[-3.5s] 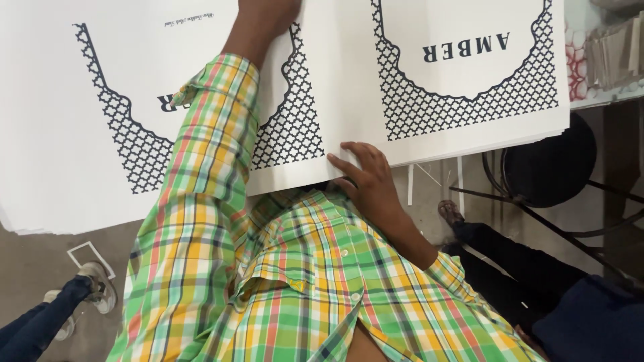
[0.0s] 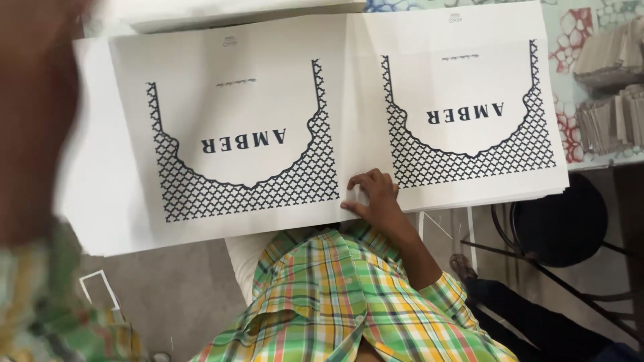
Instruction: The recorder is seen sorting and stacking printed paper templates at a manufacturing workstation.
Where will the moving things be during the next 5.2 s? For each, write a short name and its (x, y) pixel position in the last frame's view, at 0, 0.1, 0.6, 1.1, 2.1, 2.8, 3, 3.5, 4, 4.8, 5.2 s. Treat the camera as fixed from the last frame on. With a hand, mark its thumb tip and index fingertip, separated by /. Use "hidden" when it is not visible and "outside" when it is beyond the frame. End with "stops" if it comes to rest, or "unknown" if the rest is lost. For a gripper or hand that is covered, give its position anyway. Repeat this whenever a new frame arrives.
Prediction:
white AMBER printed paper sheet: hidden (213, 94) (245, 137) (251, 139) (236, 142) stops
black smartphone: hidden (213, 26) (217, 51) (211, 41) hidden hidden hidden outside stops
left hand: (96, 82)/(127, 51) (150, 151)/(174, 128) (246, 209)/(229, 188) (232, 50)/(172, 31) (324, 218)/(318, 172) (314, 233)/(305, 196) (314, 235)/(304, 197) (347, 157)/(355, 135) (355, 149)/(360, 130) (346, 148)/(359, 135) (348, 142)/(335, 92)
right hand: (343, 208)/(350, 189) (347, 209)/(353, 191) (363, 178)/(373, 156) (350, 182)/(364, 156) (348, 181)/(361, 153) (349, 180)/(362, 153) (350, 182)/(363, 154) (354, 184)/(352, 163) (368, 153)/(367, 154) (356, 116)/(352, 102) (332, 157)/(323, 126)

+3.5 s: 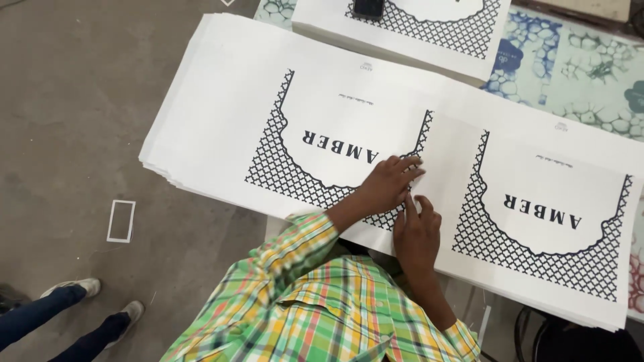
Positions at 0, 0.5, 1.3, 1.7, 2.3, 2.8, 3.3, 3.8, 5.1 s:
left hand: (404, 189)/(420, 172) (415, 184)/(427, 169) (407, 181)/(422, 176) (418, 171)/(420, 129) (431, 191)/(433, 135) (428, 170)/(436, 146) (418, 161)/(429, 132) (416, 160)/(425, 132) (433, 122)/(433, 87)
right hand: (401, 216)/(407, 196) (423, 195)/(421, 197) (429, 156)/(429, 144) (393, 181)/(401, 149) (383, 202)/(392, 164) (402, 217)/(416, 194) (389, 225)/(401, 204) (387, 224)/(399, 204) (378, 200)/(393, 173)

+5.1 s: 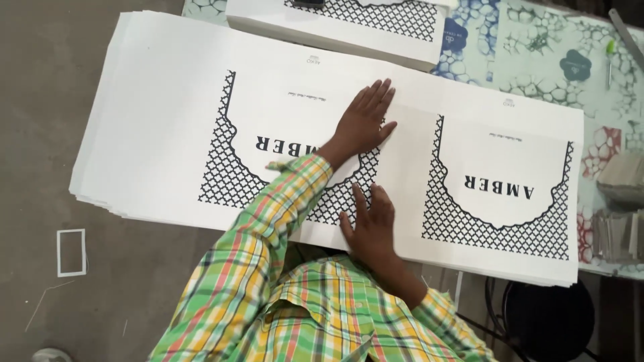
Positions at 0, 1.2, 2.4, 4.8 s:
white AMBER printed paper sheet: (342, 20) outside (496, 201) (483, 203)
left hand: (395, 124)/(391, 88) (394, 124)/(392, 95) (386, 131)/(393, 109) unknown
right hand: (347, 211)/(359, 183) outside (437, 265)/(432, 255) (409, 265)/(400, 270)

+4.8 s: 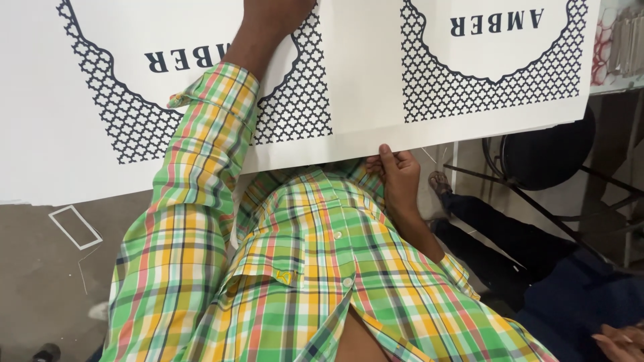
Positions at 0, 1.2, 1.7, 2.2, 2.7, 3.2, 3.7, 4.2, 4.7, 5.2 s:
white AMBER printed paper sheet: (468, 42) (463, 44) (464, 40) (467, 41) (477, 48) (489, 39) stops
right hand: (384, 146)/(376, 153) (338, 160)/(341, 136) (335, 161)/(338, 137) (332, 164)/(336, 139) (331, 162)/(337, 134) (344, 174)/(350, 149) (347, 172)/(354, 148) (347, 163)/(353, 141) (345, 164)/(352, 138) (350, 151)/(351, 135)

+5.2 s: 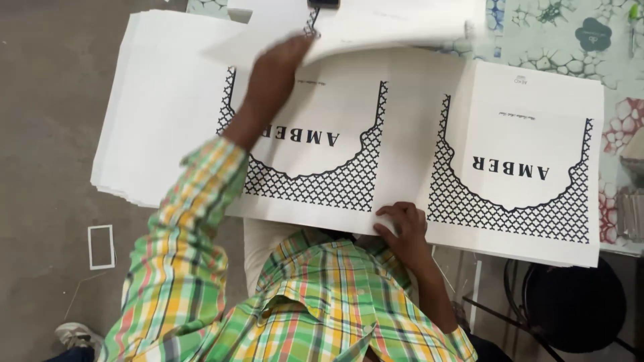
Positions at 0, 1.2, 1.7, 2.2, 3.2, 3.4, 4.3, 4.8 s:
white AMBER printed paper sheet: (347, 28) (281, 126) (279, 127) stops
left hand: (293, 59)/(310, 36) (248, 222)/(249, 181) (266, 218)/(258, 177) (389, 196)/(393, 174) (379, 189)/(375, 139) (379, 185)/(376, 136) (381, 125)/(374, 100) (376, 123)/(367, 99)
right hand: (377, 228)/(380, 215) (382, 201)/(396, 181) (377, 201)/(390, 183) (382, 203)/(389, 189) (353, 199)/(353, 165) (354, 198)/(353, 167) unknown

